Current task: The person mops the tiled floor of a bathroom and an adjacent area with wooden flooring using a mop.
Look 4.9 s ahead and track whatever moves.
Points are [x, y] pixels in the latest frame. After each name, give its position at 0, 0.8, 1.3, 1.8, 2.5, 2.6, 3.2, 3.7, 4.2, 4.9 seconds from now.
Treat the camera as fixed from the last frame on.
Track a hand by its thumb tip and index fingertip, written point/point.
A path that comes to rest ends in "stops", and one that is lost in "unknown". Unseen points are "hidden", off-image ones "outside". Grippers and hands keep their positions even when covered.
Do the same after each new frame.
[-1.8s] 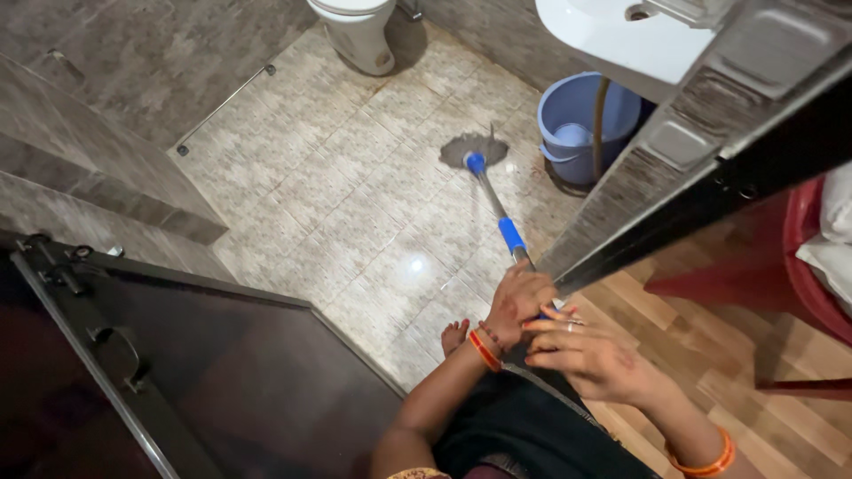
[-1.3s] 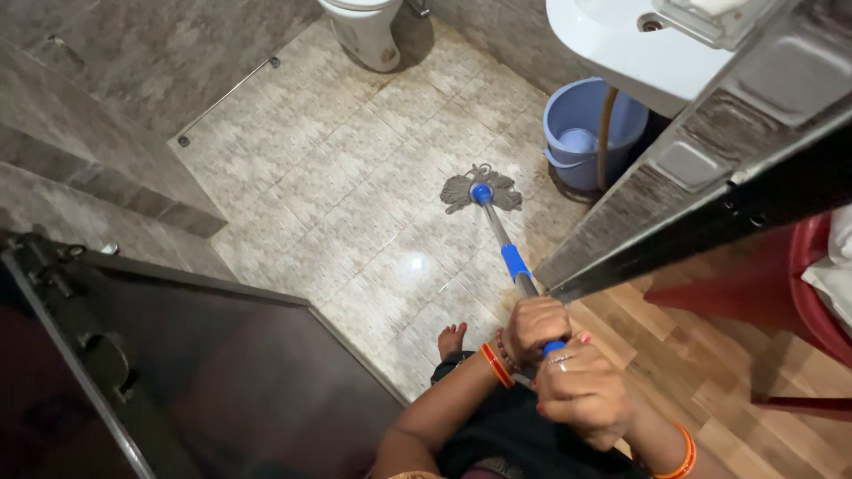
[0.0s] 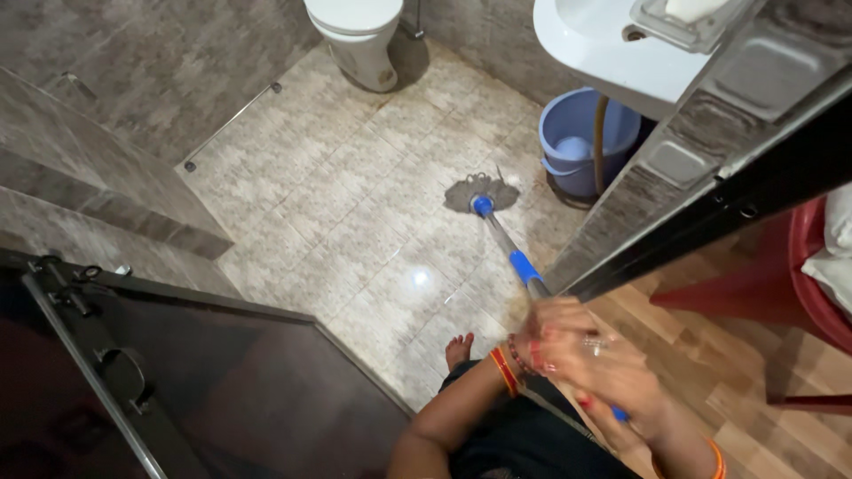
string mop with blue and steel handle: [523, 267] [497, 196] [485, 200] [516, 269] [509, 237] [503, 217] [499, 217] [545, 291] [524, 245] [487, 200]
left hand: [599, 346]/[581, 339] [557, 251]/[539, 257] [509, 265]/[516, 255] [580, 333]/[562, 336] [579, 299]/[559, 304] [563, 273]/[548, 279] [520, 289]/[529, 267] [614, 356]/[600, 355] [590, 298]/[570, 305] [502, 262]/[511, 251]
right hand: [579, 393]/[553, 370] [535, 303]/[517, 289] [502, 312]/[492, 302] [550, 404]/[553, 405] [543, 370]/[565, 372] [527, 334]/[544, 338] [533, 350]/[513, 322] [626, 459]/[589, 441] [586, 377]/[561, 372] [501, 310]/[489, 299]

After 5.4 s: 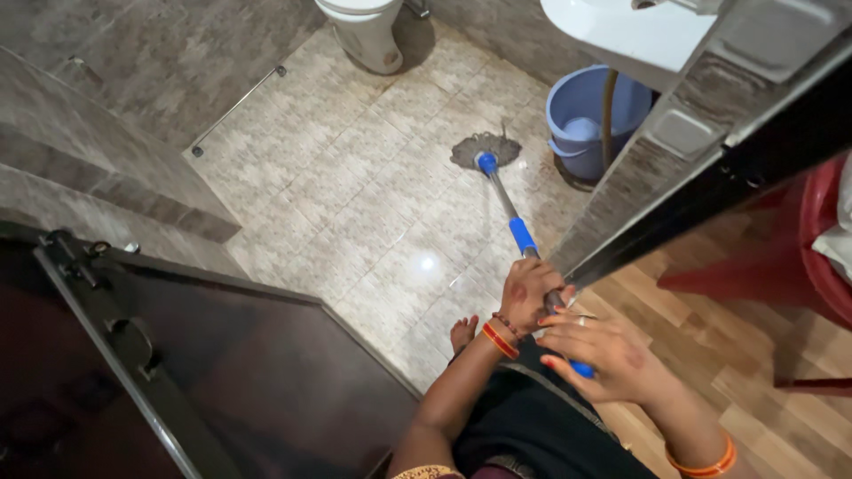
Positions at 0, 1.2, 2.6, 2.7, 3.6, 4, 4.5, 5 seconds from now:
string mop with blue and steel handle: [522, 236] [487, 170] [491, 182] [485, 175] [536, 258] [545, 280] [491, 193] [503, 202]
left hand: [569, 291]/[558, 292] [502, 229]/[507, 219] [527, 229]/[516, 233] [517, 223]/[509, 223] [595, 314]/[582, 310] [612, 332]/[591, 335] [530, 235]/[517, 240] [525, 264]/[531, 244]
right hand: [547, 362]/[545, 343] [508, 275]/[488, 263] [503, 293]/[496, 293] [508, 278]/[488, 276] [593, 403]/[585, 392] [619, 455]/[601, 449] [514, 311]/[500, 301] [522, 318]/[519, 316]

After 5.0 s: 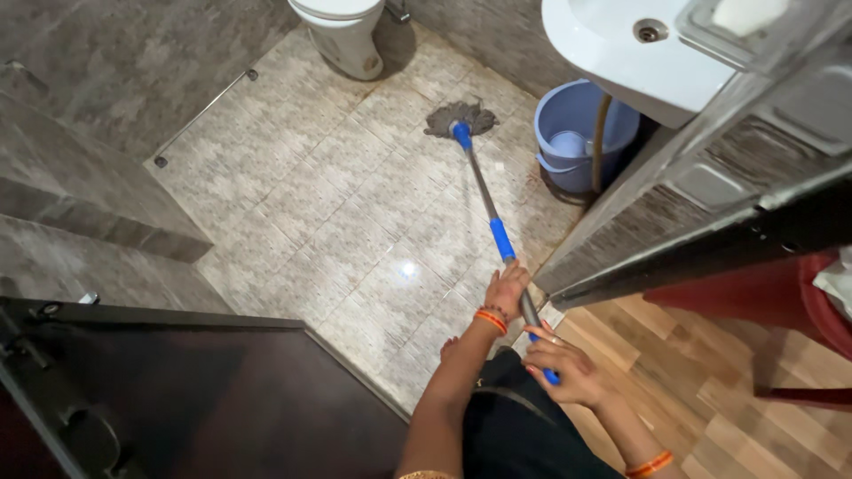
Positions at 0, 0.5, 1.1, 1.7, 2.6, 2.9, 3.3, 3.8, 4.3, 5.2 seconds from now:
string mop with blue and steel handle: [502, 239] [580, 339] [539, 257] [500, 209] [599, 417] [532, 317] [486, 238] [519, 309] [564, 391] [456, 232]
left hand: [524, 300]/[530, 279] [643, 384]/[620, 386] [583, 307]/[568, 307] [511, 265]/[521, 254] [648, 446]/[636, 446] [576, 356]/[567, 356] [500, 289]/[511, 272] [560, 351]/[560, 343] [636, 429]/[610, 434] [476, 282]/[485, 264]
right hand: [531, 368]/[527, 365] outside [574, 421]/[556, 403] [502, 330]/[491, 321] outside outside [520, 377]/[494, 363] [592, 475]/[569, 473] outside [493, 357]/[475, 357]

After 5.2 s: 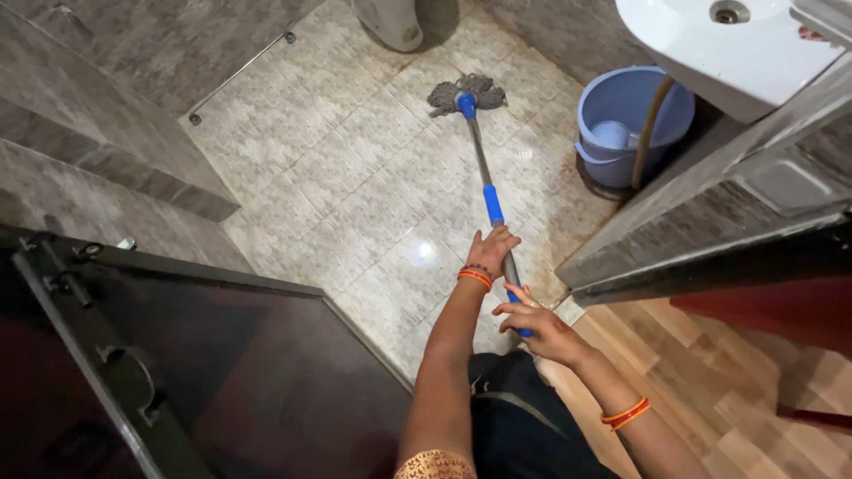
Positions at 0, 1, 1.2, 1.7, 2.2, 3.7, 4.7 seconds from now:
string mop with blue and steel handle: [493, 205] [566, 361] [521, 311] [468, 190] [541, 271] [582, 235] [652, 309]
left hand: [506, 259]/[518, 241] [634, 401]/[603, 410] [582, 353]/[557, 363] [502, 240]/[495, 229] [590, 323]/[575, 314] [584, 292]/[594, 281] [687, 359]/[654, 363]
right hand: [524, 335]/[505, 332] outside outside [493, 310]/[480, 304] [587, 428]/[569, 421] [594, 383]/[574, 366] outside

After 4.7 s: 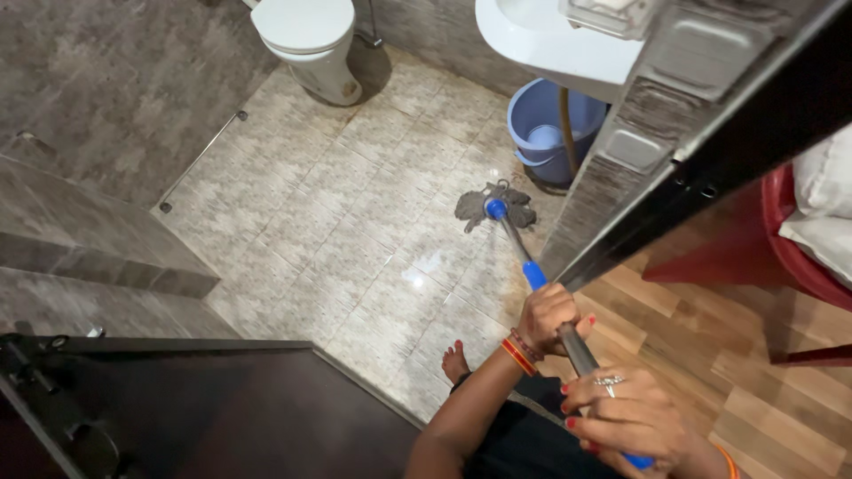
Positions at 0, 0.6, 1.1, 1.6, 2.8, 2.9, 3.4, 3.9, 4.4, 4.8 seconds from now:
string mop with blue and steel handle: [535, 275] [495, 224] [536, 320] [546, 363] [485, 241] [492, 259] [506, 288] [467, 192] [482, 239] [516, 341]
left hand: [590, 315]/[564, 325] [509, 275]/[516, 260] [584, 363]/[562, 354] [625, 411]/[595, 417] [536, 333]/[532, 310] [552, 341]/[544, 326] [579, 372]/[566, 367] [499, 268]/[496, 255] [529, 309]/[518, 302] [584, 430]/[574, 415]
right hand: [581, 436]/[573, 428] [510, 351]/[492, 338] outside outside [509, 359]/[499, 319] [529, 400]/[507, 359] [587, 457]/[541, 423] [489, 298]/[482, 286] [505, 351]/[493, 327] outside

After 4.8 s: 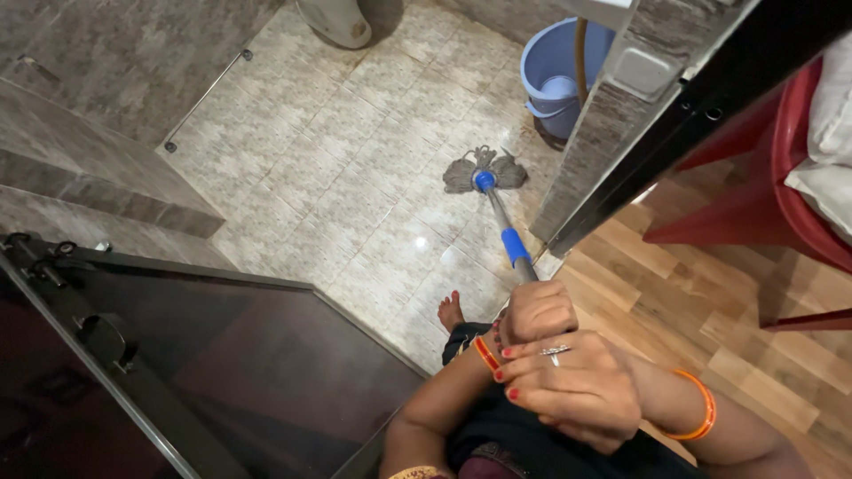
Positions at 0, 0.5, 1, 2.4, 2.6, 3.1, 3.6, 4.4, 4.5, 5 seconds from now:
string mop with blue and steel handle: [515, 246] [479, 185] [465, 129] [470, 117] [470, 129] [511, 238] [499, 185] [483, 143] [489, 153] [535, 234]
left hand: [574, 335]/[566, 322] [527, 268]/[518, 267] [492, 204]/[491, 196] [496, 171]/[490, 171] [503, 190]/[494, 187] [576, 301]/[549, 311] [567, 249]/[543, 258] [516, 205]/[513, 200] [533, 215]/[525, 209] [608, 294]/[580, 298]
right hand: [554, 411]/[525, 398] [491, 325]/[494, 320] [505, 239]/[478, 208] [554, 175]/[509, 172] [522, 211]/[503, 189] [563, 390]/[542, 375] [558, 319]/[532, 305] [514, 249]/[514, 231] [520, 260]/[526, 246] [614, 388]/[608, 382]

